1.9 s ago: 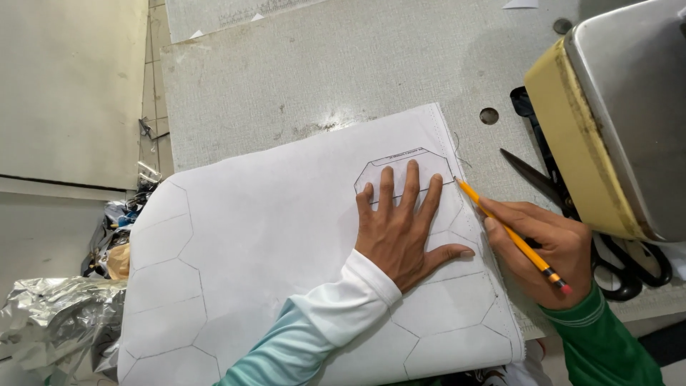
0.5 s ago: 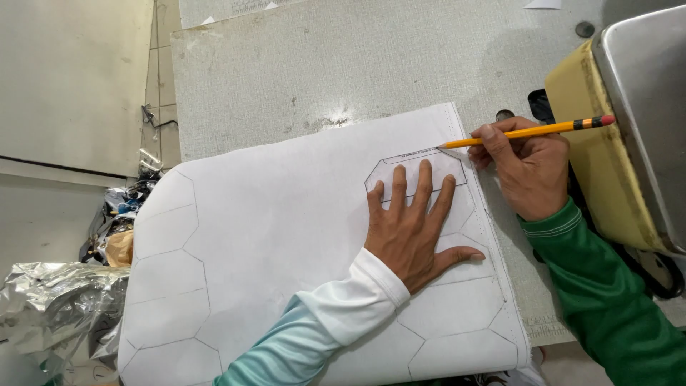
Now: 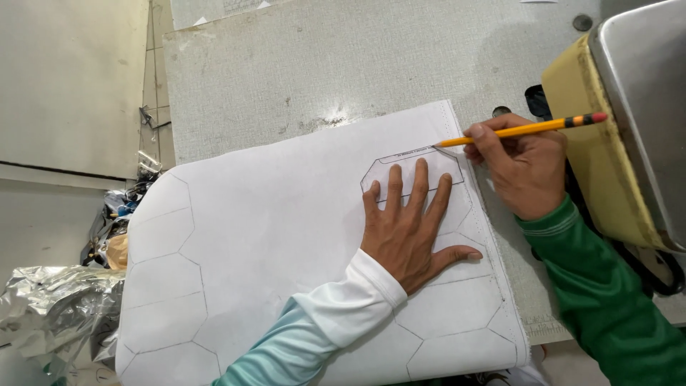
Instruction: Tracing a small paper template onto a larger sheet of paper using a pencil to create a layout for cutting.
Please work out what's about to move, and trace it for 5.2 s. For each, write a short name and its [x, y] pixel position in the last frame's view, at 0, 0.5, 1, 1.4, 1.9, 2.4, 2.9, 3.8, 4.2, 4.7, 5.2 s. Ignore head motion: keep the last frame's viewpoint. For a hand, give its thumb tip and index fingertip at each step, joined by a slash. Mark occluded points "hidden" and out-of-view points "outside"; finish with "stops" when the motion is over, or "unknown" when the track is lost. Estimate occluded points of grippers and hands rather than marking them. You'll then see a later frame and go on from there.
yellow pencil: [520, 131] [518, 134] [540, 142] [553, 141] [444, 110] [443, 110] [482, 97] [500, 97] [503, 96] [501, 96] [443, 119]
right hand: [476, 124]/[473, 134] [475, 126]/[472, 136] [491, 135]/[486, 143] [501, 130]/[496, 139] [408, 114]/[408, 131] [405, 115]/[405, 129] [438, 103]/[440, 121] [456, 100]/[458, 122] [460, 99]/[463, 122] [457, 99]/[460, 121] [405, 125]/[408, 139]

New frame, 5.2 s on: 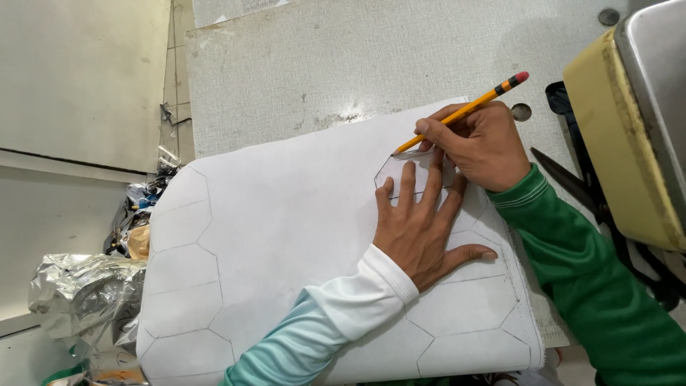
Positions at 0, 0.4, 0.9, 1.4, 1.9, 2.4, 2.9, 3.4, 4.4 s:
yellow pencil: [459, 115] [481, 133] [474, 165] [463, 182] [467, 188] [468, 197] [306, 170] [327, 175] [337, 182]
left hand: [497, 257]/[462, 168] [498, 255]/[460, 174] [490, 244]/[458, 188] [484, 240]/[451, 202] [415, 186]/[413, 170] [424, 177]/[416, 161] [337, 132]/[343, 116] [371, 156]/[373, 153] [380, 163]/[380, 161]
right hand: [420, 121]/[423, 135] [434, 148]/[437, 141] [436, 169]/[410, 164] [446, 176]/[409, 168] [444, 175]/[414, 167] [442, 171]/[430, 154] [415, 180]/[398, 175] [410, 181]/[392, 174] [410, 181]/[393, 173]

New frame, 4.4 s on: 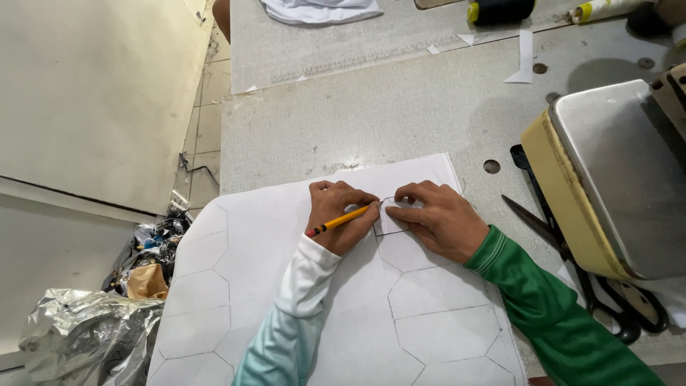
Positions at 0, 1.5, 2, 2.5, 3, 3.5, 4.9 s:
yellow pencil: [343, 219] [337, 202] [345, 203] [345, 208] [339, 244] [345, 253] [351, 264]
left hand: [379, 204]/[379, 203] [370, 211]/[367, 211] [380, 199]/[380, 197] [380, 202]/[379, 200] [371, 225]/[370, 223] [378, 229]/[373, 226] [378, 236]/[376, 235]
right hand: [404, 221]/[390, 215] [402, 220]/[388, 215] [402, 220]/[388, 215] [402, 220]/[387, 216] [405, 224]/[381, 226] stops

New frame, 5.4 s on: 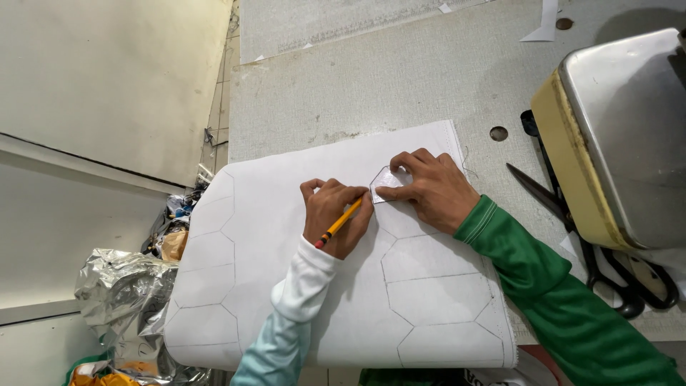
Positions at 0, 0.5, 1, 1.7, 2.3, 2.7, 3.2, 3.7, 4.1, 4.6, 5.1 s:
yellow pencil: [341, 222] [341, 227] [338, 224] [340, 214] [309, 195] [317, 214] [325, 179] [324, 97] [353, 105] [337, 201] [342, 123]
small paper template: [409, 182] [409, 184] [409, 184] [409, 183] [418, 163] [445, 174] [460, 159] [423, 189] [425, 176] [444, 176] [452, 205]
large white paper sheet with traced outlines: [340, 256] [340, 256] [340, 256] [340, 256] [340, 256] [337, 263] [337, 246] [339, 215] [341, 192] [356, 184] [354, 162]
left hand: [368, 196]/[367, 196] [372, 207]/[369, 206] [370, 199]/[368, 199] [367, 191]/[366, 192] [339, 161]/[339, 151] [354, 188]/[347, 173] [363, 170]/[344, 140] [359, 91]/[338, 63] [349, 101]/[335, 68] [354, 184]/[346, 155] [357, 110]/[347, 85]
right hand: [404, 195]/[377, 194] [404, 194]/[377, 193] [403, 194]/[377, 194] [405, 194]/[377, 194] [416, 172]/[394, 168] [424, 163]/[451, 152] [446, 147]/[440, 138] [398, 222]/[380, 187] [391, 204]/[381, 165] [431, 185]/[416, 160] [439, 230]/[414, 193]

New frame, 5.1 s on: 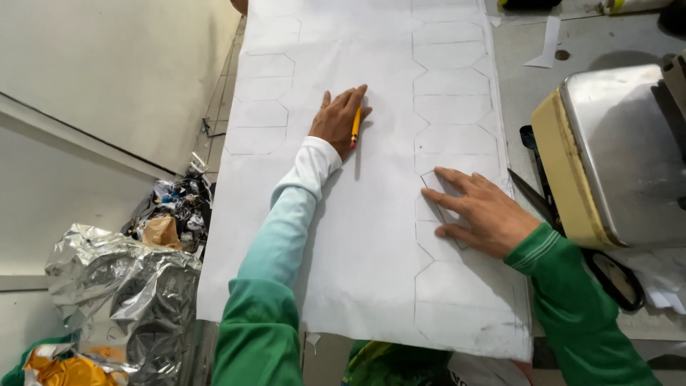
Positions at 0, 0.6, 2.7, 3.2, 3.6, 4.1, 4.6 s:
yellow pencil: [356, 122] [348, 224] [332, 263] [334, 264] [332, 271] [334, 266] [340, 263]
small paper template: [453, 208] [463, 172] [400, 295] [400, 295] [400, 295] [394, 293] [413, 257]
large white paper sheet with traced outlines: [362, 161] [372, 146] [379, 177] stops
left hand: [372, 112]/[365, 88] [375, 232]/[355, 207] [354, 252]/[346, 227] [356, 253]/[346, 223] [356, 259]/[345, 230] [360, 259]/[346, 225] [364, 261]/[348, 227]
right hand: [441, 230]/[420, 193] [444, 187]/[433, 155] unknown

